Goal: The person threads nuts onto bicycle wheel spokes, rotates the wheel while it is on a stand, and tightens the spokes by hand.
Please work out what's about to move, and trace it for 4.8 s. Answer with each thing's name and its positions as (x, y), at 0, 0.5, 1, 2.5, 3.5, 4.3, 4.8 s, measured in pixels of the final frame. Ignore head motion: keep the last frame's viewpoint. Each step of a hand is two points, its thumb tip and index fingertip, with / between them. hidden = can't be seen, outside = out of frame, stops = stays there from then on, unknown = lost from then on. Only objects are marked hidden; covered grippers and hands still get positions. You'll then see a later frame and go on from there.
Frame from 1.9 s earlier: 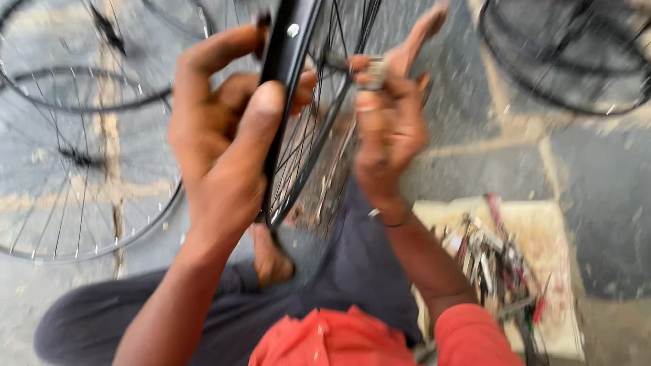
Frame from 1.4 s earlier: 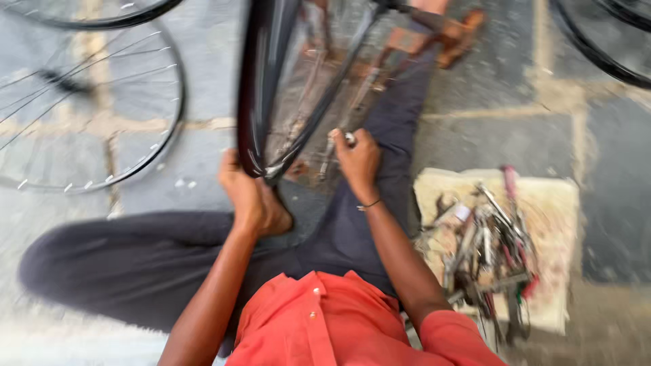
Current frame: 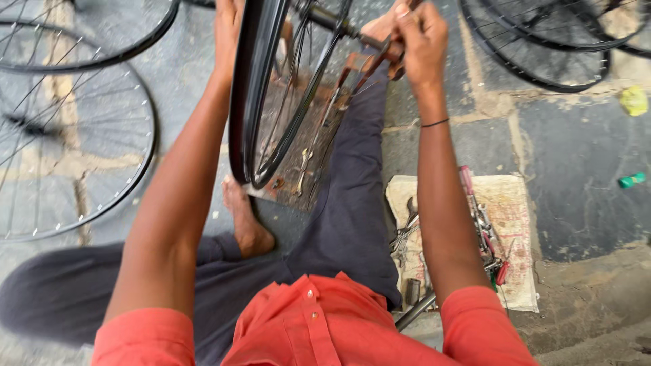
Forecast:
black spoked bicycle wheel: (290, 41) (290, 41) (290, 41) (277, 67) (285, 146) (261, 124) (267, 125)
small round metal spoke key: (404, 12) (407, 53) (409, 92) (286, 174) stops
rusty truing stand with wooden base: (305, 117) (321, 114) (300, 144) stops
left hand: outside outside/(280, 12) (223, 34)/(226, 37) (244, 224)/(219, 205) (205, 239)/(167, 209) (251, 229)/(238, 213) (240, 236)/(228, 229)
right hand: (403, 8)/(405, 23) (426, 15)/(420, 24) (400, 98)/(402, 100) (275, 173)/(289, 173) stops

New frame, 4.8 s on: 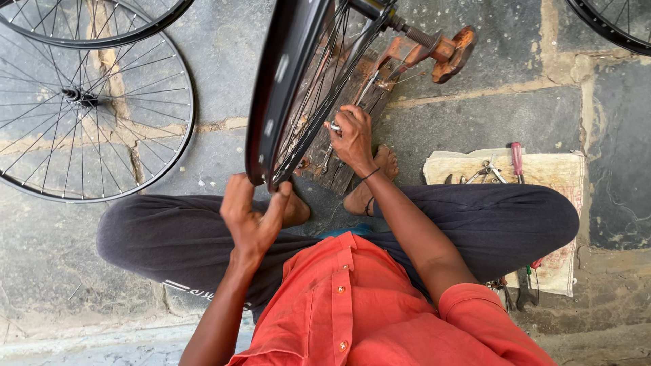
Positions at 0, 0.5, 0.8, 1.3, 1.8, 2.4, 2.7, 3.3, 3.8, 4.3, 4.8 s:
black spoked bicycle wheel: (315, 56) (313, 62) (323, 31) outside outside outside outside outside outside outside (389, 3)
small round metal spoke key: (335, 127) (314, 157) (287, 150) (284, 135) (288, 122) (322, 84) (301, 112) (350, 84) (311, 92) (304, 104) (302, 75)
left hand: (282, 181)/(272, 174) (251, 192)/(252, 176) (261, 173)/(258, 162) (262, 143)/(256, 124) (271, 130)/(259, 111) (264, 112)/(255, 112) (267, 118)/(249, 97) (271, 121)/(255, 88) (266, 99)/(249, 111) (275, 96)/(255, 66) (268, 89)/(268, 97)
right hand: (325, 124)/(338, 129) (312, 171)/(321, 156) (274, 167)/(286, 135) (270, 125)/(280, 108) (279, 145)/(296, 120) (315, 106)/(342, 73) (280, 141)/(318, 92) (332, 111)/(347, 82) (281, 110)/(335, 63) (294, 86)/(319, 59) (297, 86)/(292, 57)

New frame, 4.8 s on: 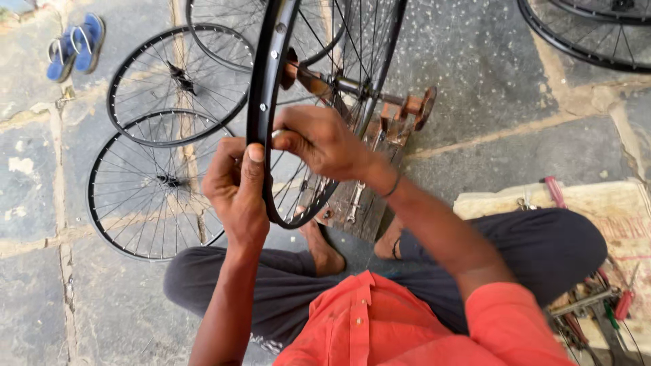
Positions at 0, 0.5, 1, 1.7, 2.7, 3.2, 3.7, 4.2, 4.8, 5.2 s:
black spoked bicycle wheel: (328, 83) (323, 79) (323, 78) (322, 77) (326, 75) (329, 81) (323, 88) (325, 125) stops
small round metal spoke key: (277, 136) (296, 124) (282, 145) (281, 152) (289, 153) (279, 164) (300, 127) (326, 178) (344, 215) (319, 229)
left hand: (254, 147)/(260, 153) (247, 149)/(244, 147) (257, 151)/(253, 142) (258, 156)/(254, 146) (263, 152)/(268, 162) (266, 158)/(268, 181) (258, 133)/(240, 122) (298, 169)/(304, 174) (337, 171)/(335, 176) (342, 169)/(337, 178)
right hand: (272, 143)/(270, 126) (292, 141)/(303, 110) (273, 169)/(289, 136) (278, 173)/(293, 140) (288, 159)/(283, 136) (276, 169)/(282, 136) (299, 138)/(306, 121) (418, 180)/(410, 182) (347, 217)/(349, 220) (303, 231)/(320, 229)

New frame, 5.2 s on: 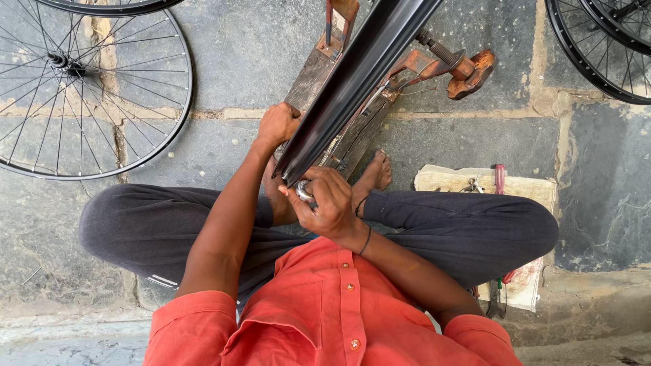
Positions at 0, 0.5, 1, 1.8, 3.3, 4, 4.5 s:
black spoked bicycle wheel: (361, 71) (361, 71) (361, 71) (361, 71) (423, 10) (427, 17) (421, 20)
small round metal spoke key: (304, 190) (302, 188) (347, 170) (282, 131) (369, 110) (383, 103) (387, 115)
left hand: (308, 114)/(297, 121) (309, 116)/(300, 119) (306, 113)/(297, 115) (177, 267)/(189, 267) (334, 117)/(320, 79) (346, 116)/(331, 62) (329, 108)/(322, 90)
right hand: (282, 189)/(307, 190) (291, 180)/(307, 186) (329, 179)/(344, 174) (285, 146)/(285, 129) (351, 129)/(379, 73) (374, 141)/(386, 63) (385, 134)/(371, 83)

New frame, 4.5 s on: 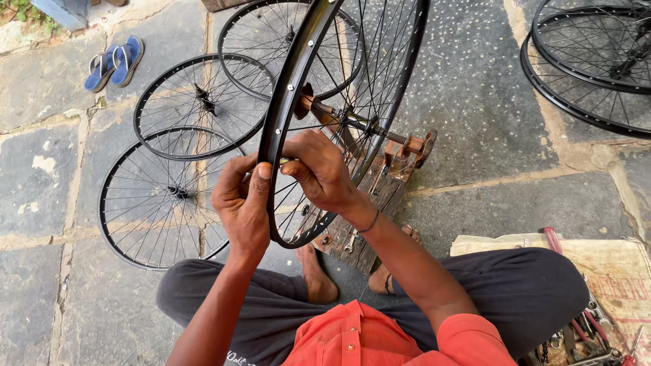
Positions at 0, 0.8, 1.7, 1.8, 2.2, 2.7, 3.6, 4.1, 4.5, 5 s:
black spoked bicycle wheel: (348, 114) (346, 114) (349, 114) (348, 114) (345, 119) (320, 145) stops
small round metal spoke key: (287, 163) (290, 154) (297, 157) (298, 157) (297, 163) (411, 196) (325, 245) (327, 250) (315, 262) (304, 259)
left hand: (265, 167)/(267, 159) (268, 156)/(262, 160) (276, 166)/(274, 165) (274, 165)/(270, 156) (277, 159)/(268, 142) (287, 212)/(296, 215) (343, 200)/(339, 201) (345, 203)/(341, 204) (346, 205)/(343, 206) (342, 205)/(339, 210)
right hand: (281, 171)/(276, 148) (283, 172)/(299, 143) (297, 160)/(291, 149) (298, 160)/(293, 150) (288, 173)/(299, 153) (404, 203)/(407, 202) (313, 252)/(326, 247) (320, 243)/(331, 247) (295, 257)/(315, 263) (294, 250)/(313, 261)

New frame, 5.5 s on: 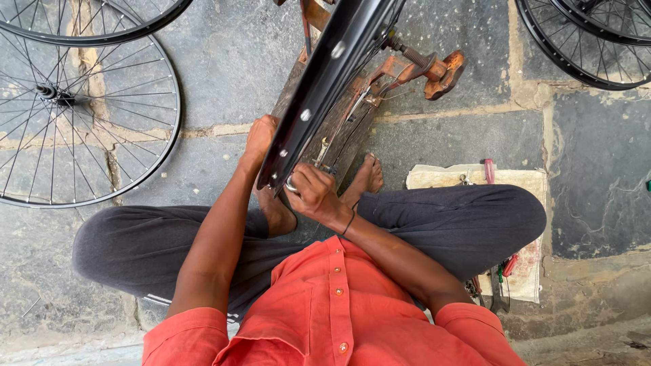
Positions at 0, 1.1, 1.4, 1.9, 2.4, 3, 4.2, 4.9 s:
black spoked bicycle wheel: (336, 71) (363, 46) (392, 36) (405, 36) (404, 34) (410, 42) (420, 42) (414, 37)
small round metal spoke key: (292, 184) hidden hidden (322, 129) (327, 123) (339, 123) (327, 117) (362, 85)
left hand: (289, 124)/(279, 132) (278, 176)/(274, 147) (293, 160)/(284, 144) (303, 134)/(294, 123) (306, 129)/(301, 119) (303, 152)/(305, 114) (316, 132)/(312, 124) (302, 108)/(293, 117)
right hand: (286, 182)/(295, 181) (309, 177)/(306, 133) (306, 162)/(314, 139) (304, 132)/(338, 124) (308, 151)/(343, 138) (323, 124)/(349, 107) (304, 130)/(326, 97) (350, 114)/(377, 81)

